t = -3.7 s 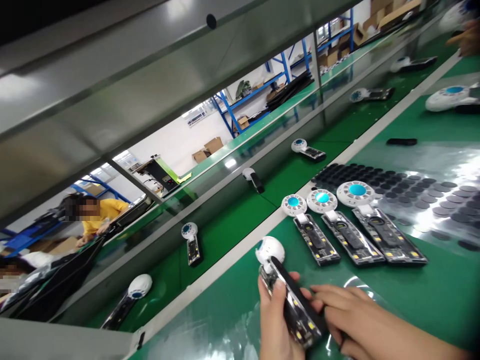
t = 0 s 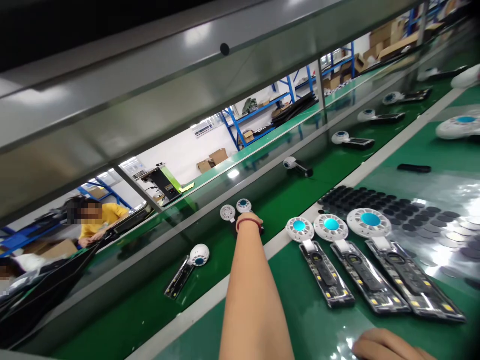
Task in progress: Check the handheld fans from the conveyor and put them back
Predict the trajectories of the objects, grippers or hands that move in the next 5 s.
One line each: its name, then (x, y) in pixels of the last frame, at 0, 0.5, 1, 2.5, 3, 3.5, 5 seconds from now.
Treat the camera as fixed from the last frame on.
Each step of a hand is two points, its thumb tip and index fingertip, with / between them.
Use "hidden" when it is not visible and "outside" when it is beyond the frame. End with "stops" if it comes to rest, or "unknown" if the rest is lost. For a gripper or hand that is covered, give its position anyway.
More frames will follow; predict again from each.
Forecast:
white and black handheld fan: hidden (264, 226) (312, 302) (315, 299) (313, 302) (314, 316) (221, 234)
white and black handheld fan: (187, 270) (187, 270) (187, 270) (187, 270) (187, 270) (187, 270) (270, 204)

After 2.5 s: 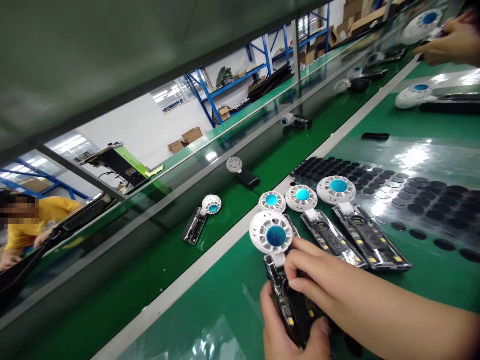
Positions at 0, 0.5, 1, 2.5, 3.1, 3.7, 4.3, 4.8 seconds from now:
white and black handheld fan: (282, 275) (280, 276) (281, 290) (188, 217) stops
white and black handheld fan: (203, 218) (203, 218) (203, 218) (240, 180) (256, 285) (269, 283) (265, 278) (269, 275)
right hand: (296, 278)/(296, 290) (296, 277)/(295, 286) (292, 280)/(280, 255) (316, 312)/(328, 318) (335, 315)/(329, 321) (287, 273)/(291, 286) (280, 264)/(277, 277) (287, 275)/(285, 285)

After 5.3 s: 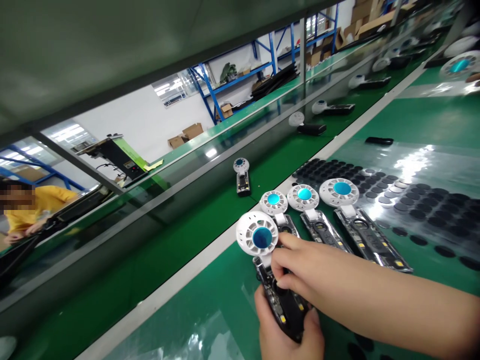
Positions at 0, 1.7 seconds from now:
white and black handheld fan: (271, 274) (221, 270)
left hand: (303, 308)/(270, 283) (230, 266)/(240, 271)
right hand: (288, 274)/(287, 284) (456, 295)/(423, 340)

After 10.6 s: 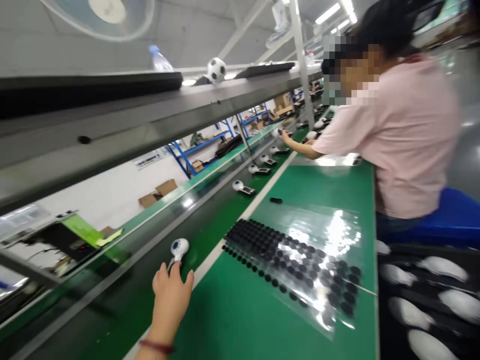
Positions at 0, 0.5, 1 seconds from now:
white and black handheld fan: (176, 259) (182, 257) (172, 330)
left hand: (187, 269)/(177, 263) (186, 254)/(188, 260) (169, 329)/(176, 330)

